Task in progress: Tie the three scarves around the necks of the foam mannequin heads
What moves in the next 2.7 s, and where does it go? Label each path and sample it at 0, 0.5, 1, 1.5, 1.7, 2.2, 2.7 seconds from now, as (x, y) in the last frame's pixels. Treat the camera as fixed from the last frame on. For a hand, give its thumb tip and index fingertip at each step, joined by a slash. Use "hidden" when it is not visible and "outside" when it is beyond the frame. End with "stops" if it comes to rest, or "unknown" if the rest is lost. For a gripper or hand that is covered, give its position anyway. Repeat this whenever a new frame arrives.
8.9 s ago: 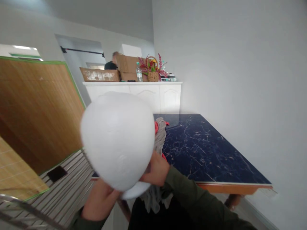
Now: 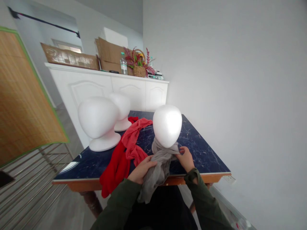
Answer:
white foam mannequin head: (167, 128) (167, 128) (197, 108) (191, 114) stops
gray scarf: (159, 166) (162, 167) (190, 156) (194, 144) (193, 144) (197, 134) (194, 131)
left hand: (157, 162)/(158, 156) (163, 152)/(158, 137) unknown
right hand: (175, 153)/(179, 149) (171, 151)/(179, 142) (194, 129)/(197, 122) (192, 128)/(192, 122) (189, 133)/(192, 126) (205, 142)/(202, 141) (202, 137)/(204, 137)

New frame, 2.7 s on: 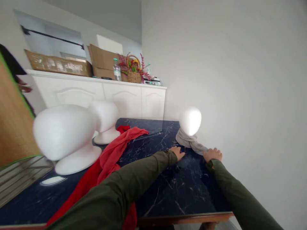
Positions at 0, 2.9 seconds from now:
white foam mannequin head: (67, 136) (163, 141)
coral pink scarf: (115, 152) (116, 168)
left hand: (185, 154)/(181, 149) (110, 130)/(112, 133)
right hand: (204, 152)/(207, 151) (158, 173)/(168, 163)

